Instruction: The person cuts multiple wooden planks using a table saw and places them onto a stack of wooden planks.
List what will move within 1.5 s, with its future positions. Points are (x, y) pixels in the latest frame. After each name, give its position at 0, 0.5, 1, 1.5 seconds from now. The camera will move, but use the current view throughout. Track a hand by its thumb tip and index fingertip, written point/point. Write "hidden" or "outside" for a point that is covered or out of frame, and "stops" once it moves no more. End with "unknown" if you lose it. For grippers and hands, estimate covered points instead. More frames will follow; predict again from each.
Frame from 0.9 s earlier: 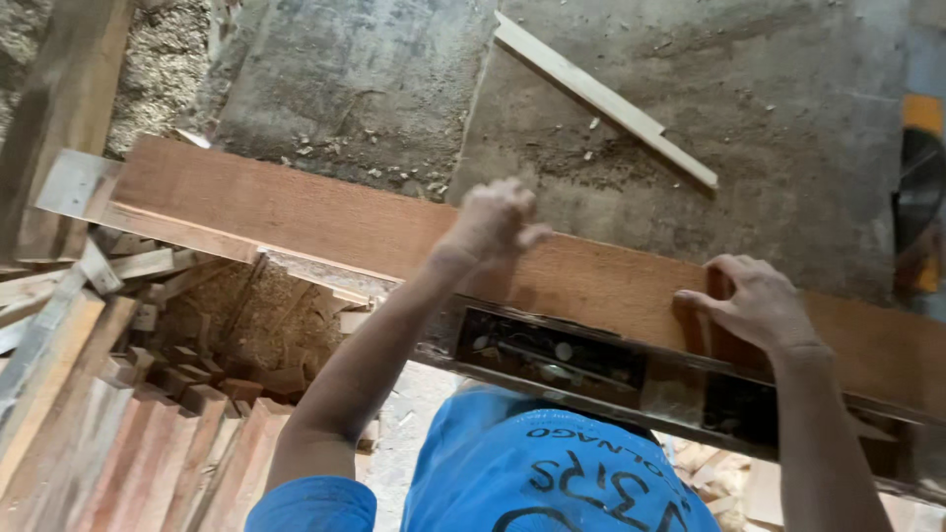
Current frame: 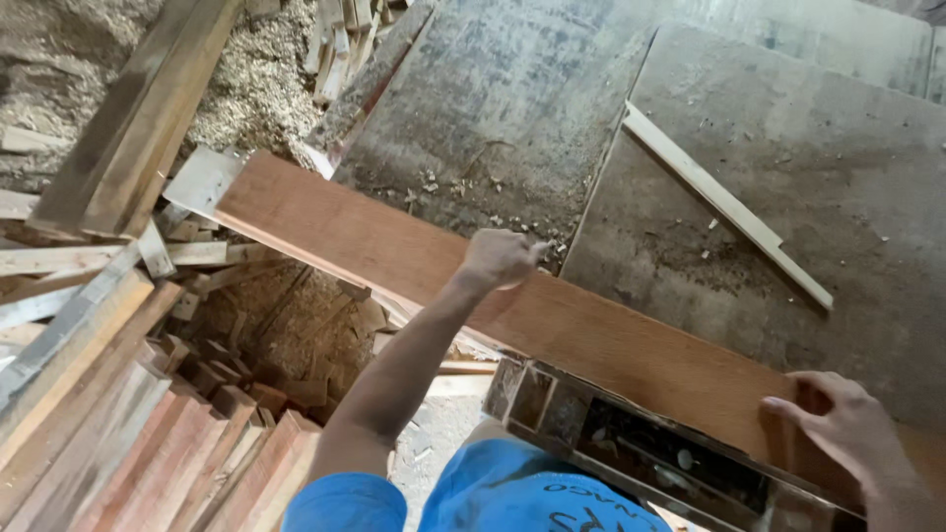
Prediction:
long reddish-brown wooden plank: (584, 334) (575, 336) (716, 416) (775, 434)
wooden table saw sled: (769, 236) (769, 236) (818, 317) (839, 331)
left hand: (554, 257)/(519, 280) (530, 265)/(512, 267) outside/(850, 422) (818, 508)/(825, 407)
right hand: (776, 413)/(797, 392) (743, 394)/(770, 372) (848, 518)/(895, 479) outside/(918, 512)

